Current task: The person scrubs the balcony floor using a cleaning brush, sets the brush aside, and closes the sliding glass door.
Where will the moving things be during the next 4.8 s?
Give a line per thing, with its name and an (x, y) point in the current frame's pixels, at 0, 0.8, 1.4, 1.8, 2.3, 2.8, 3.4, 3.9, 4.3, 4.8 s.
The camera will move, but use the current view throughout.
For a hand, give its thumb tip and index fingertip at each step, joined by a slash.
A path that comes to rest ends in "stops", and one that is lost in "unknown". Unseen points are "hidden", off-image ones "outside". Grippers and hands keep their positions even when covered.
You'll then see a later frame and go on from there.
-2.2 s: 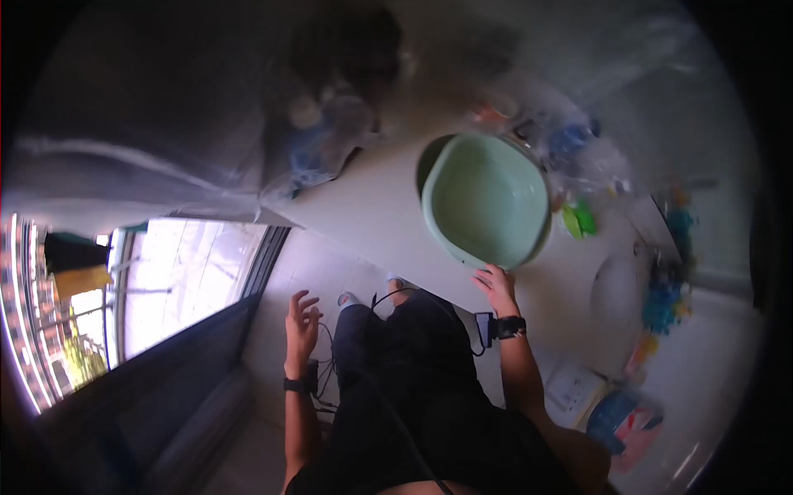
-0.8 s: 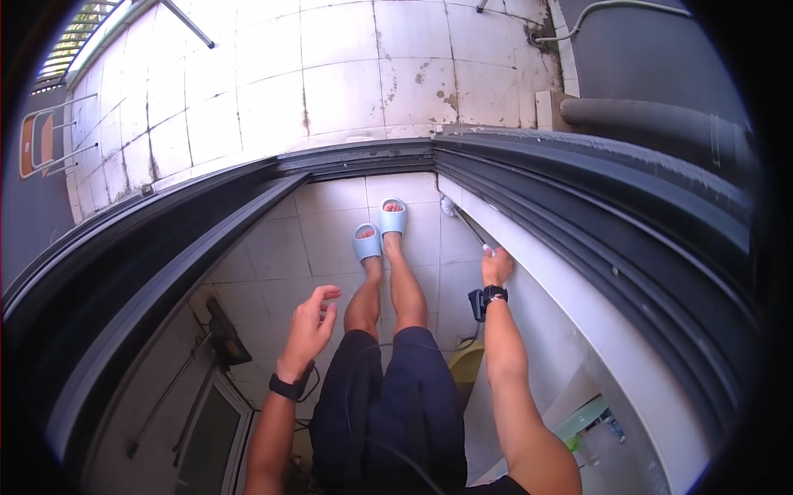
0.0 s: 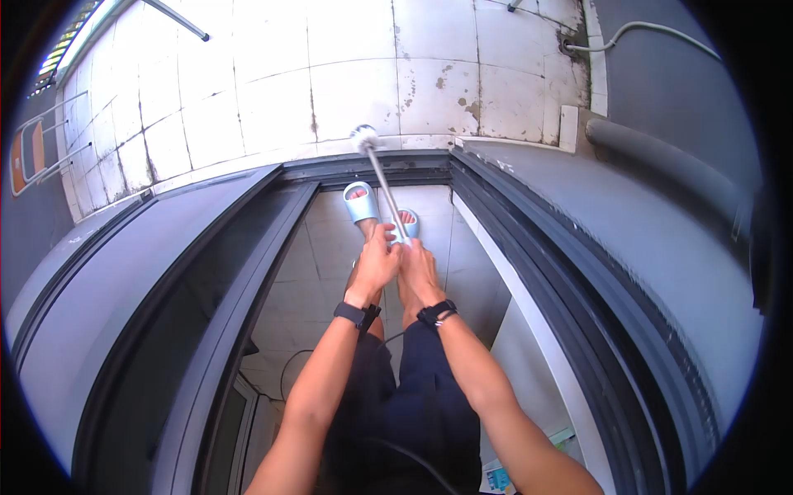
white cleaning brush with metal handle: (382, 181) (383, 161) (311, 158) (345, 148) (297, 155) (300, 150) (304, 153) (363, 157) (419, 153) (395, 164)
left hand: (397, 245)/(393, 229) (416, 201)/(418, 198) (348, 173)/(347, 170) (391, 159)/(389, 154) (329, 159)/(328, 156) (340, 153)/(338, 151) (340, 170)/(340, 169) (394, 192)/(395, 185) (439, 200)/(439, 192) (413, 213)/(412, 206)
right hand: (404, 246)/(407, 243) (422, 222)/(416, 202) (356, 179)/(348, 174) (397, 164)/(389, 159) (337, 166)/(330, 161) (344, 158)/(337, 152) (349, 185)/(341, 170) (399, 204)/(395, 184) (438, 219)/(441, 201) (416, 230)/(420, 209)

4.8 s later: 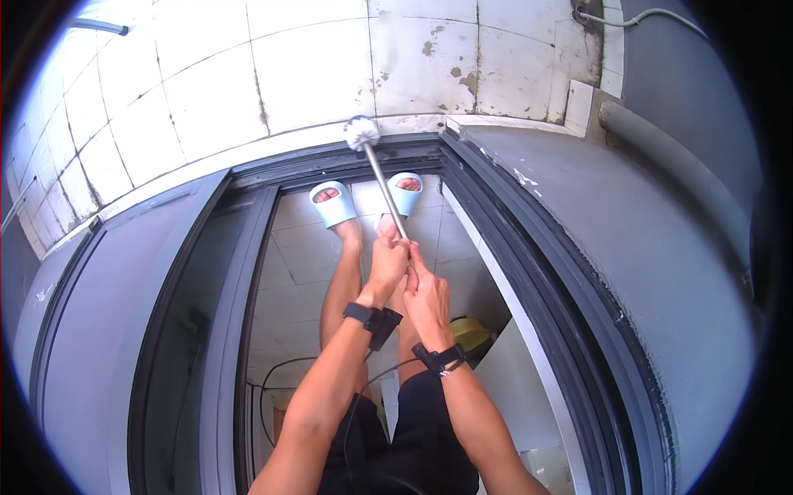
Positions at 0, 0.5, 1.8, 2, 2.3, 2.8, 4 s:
white cleaning brush with metal handle: (378, 174) (446, 123) (369, 135) (434, 109) (298, 133) (345, 149) (332, 141)
left hand: (405, 241)/(402, 225) (446, 191)/(443, 172) (400, 201)/(384, 178) (439, 181)/(437, 166) (343, 192)/(321, 176) (394, 203)/(382, 187) (378, 186)/(368, 170)
right hand: (413, 274)/(416, 243) (444, 220)/(461, 194) (406, 213)/(408, 190) (431, 193)/(446, 171) (344, 207)/(341, 180) (389, 214)/(389, 199) (377, 203)/(371, 179)

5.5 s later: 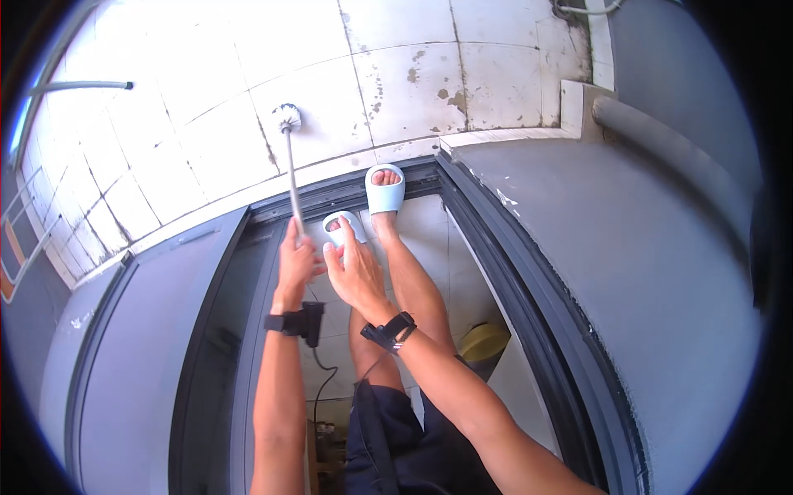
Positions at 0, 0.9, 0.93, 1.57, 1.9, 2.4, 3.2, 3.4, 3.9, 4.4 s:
white cleaning brush with metal handle: (292, 173) (323, 162) (334, 159) (439, 86) (336, 125) (435, 73) (254, 4) (245, 14) outside outside
left hand: (310, 239)/(296, 218) (265, 207)/(264, 202) (276, 201)/(275, 195) (397, 123)/(396, 117) (274, 182)/(271, 170) (390, 105)/(390, 97) (273, 45)/(279, 44) (229, 36)/(229, 40) (303, 2)/(307, 2) outside
right hand: (334, 246)/(345, 225) (374, 215)/(373, 210) (374, 213)/(372, 210) (384, 188)/(376, 191) (373, 177)/(364, 180) (386, 145)/(376, 151) (263, 29)/(266, 39) (267, 37)/(269, 27) (309, 1)/(295, 10) outside

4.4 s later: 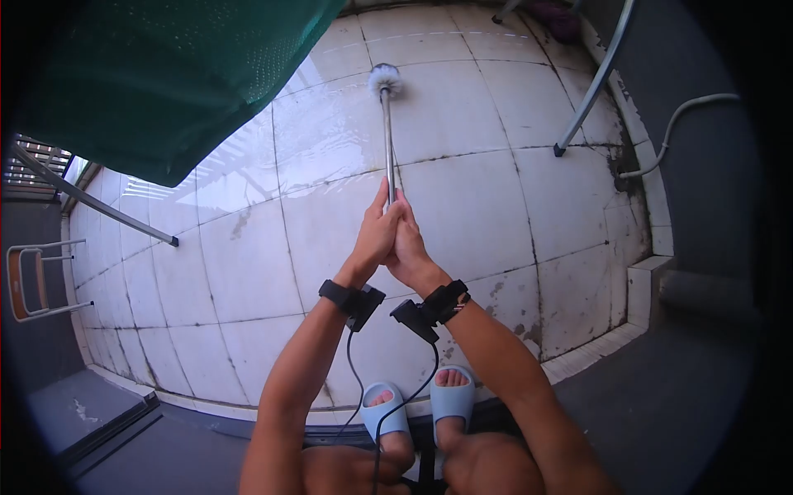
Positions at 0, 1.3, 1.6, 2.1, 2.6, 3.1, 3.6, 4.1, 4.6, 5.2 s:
white cleaning brush with metal handle: (389, 146) (343, 170) (367, 173) (381, 183) (423, 184) (423, 175) (353, 126) (383, 100) (420, 98) (444, 130)
green towel: (167, 80) (167, 80) (167, 80) hidden (111, 51) stops
left hand: (396, 200)/(378, 179) (403, 229)/(376, 204) (177, 192)/(145, 168) (108, 113)/(122, 111) (214, 161)/(176, 158) (404, 271)/(399, 251) (368, 283)/(367, 264) (361, 254)/(360, 238) (375, 223)/(377, 211) (389, 238)/(385, 213)
right hand: (391, 207)/(377, 202) (403, 228)/(401, 210) (412, 238)/(414, 221) (427, 246)/(427, 236) (433, 252)/(439, 254) (438, 246)/(448, 249) (406, 163)/(399, 149) (422, 153)/(424, 141) (456, 151)/(457, 138) (461, 197)/(470, 175)

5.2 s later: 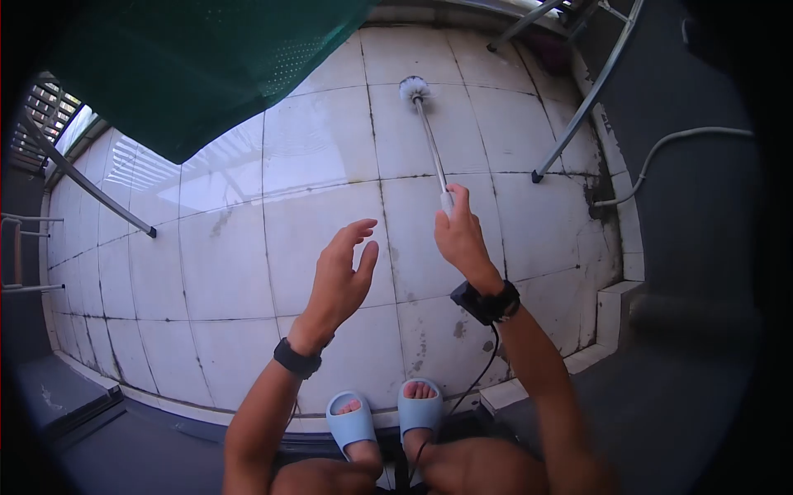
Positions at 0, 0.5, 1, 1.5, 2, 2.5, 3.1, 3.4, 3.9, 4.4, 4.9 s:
white cleaning brush with metal handle: (431, 145) (412, 239) (395, 187) (397, 181) (411, 232) (411, 226) (412, 299) (408, 264) (390, 189) (422, 236) (458, 192)
left hand: (371, 242)/(368, 218) (484, 377)/(468, 298) (433, 272)/(428, 250) (439, 262)/(426, 237) (457, 306)/(450, 291) (441, 314)/(452, 299) outside/(377, 467) outside/(362, 484) outside/(404, 487) (209, 429)/(169, 395) (383, 267)/(369, 273)
right hand: (442, 210)/(451, 190) (416, 304)/(429, 295) (377, 264)/(385, 254) (380, 248)/(386, 240) (380, 322)/(393, 315) (374, 301)/(387, 300) (387, 303)/(418, 322) (385, 305)/(410, 322) (385, 306)/(417, 322) (412, 290)/(422, 285) (520, 237)/(506, 216)

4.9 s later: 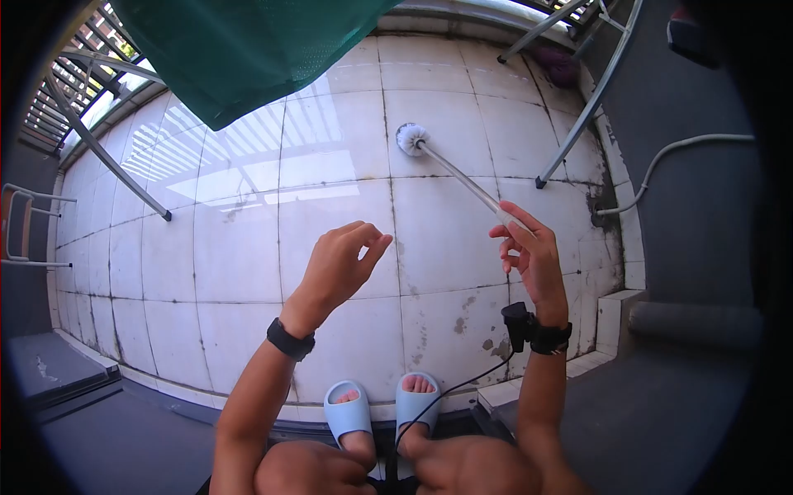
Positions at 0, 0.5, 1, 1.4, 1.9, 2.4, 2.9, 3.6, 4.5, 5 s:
white cleaning brush with metal handle: (461, 177) (411, 147) (377, 84) (423, 82) (420, 92) (463, 99) (464, 105) (324, 122) (404, 77) (428, 81)
left hand: (391, 238)/(376, 245) (348, 244)/(336, 254) (326, 245)/(322, 256) (352, 250)/(347, 261) (359, 257)/(352, 265) (364, 266)/(358, 273) (361, 273)/(355, 279) (358, 270)/(352, 279) (363, 267)/(357, 274) (367, 273)/(361, 279)
right hand: (517, 218)/(506, 202) (443, 208)/(443, 189) (413, 116)/(409, 104) (442, 126)/(445, 115) (450, 133)/(452, 124) (459, 140)/(465, 134) (455, 142)/(463, 135) (369, 146)/(371, 139) (427, 115)/(430, 116) (444, 123)/(448, 125)

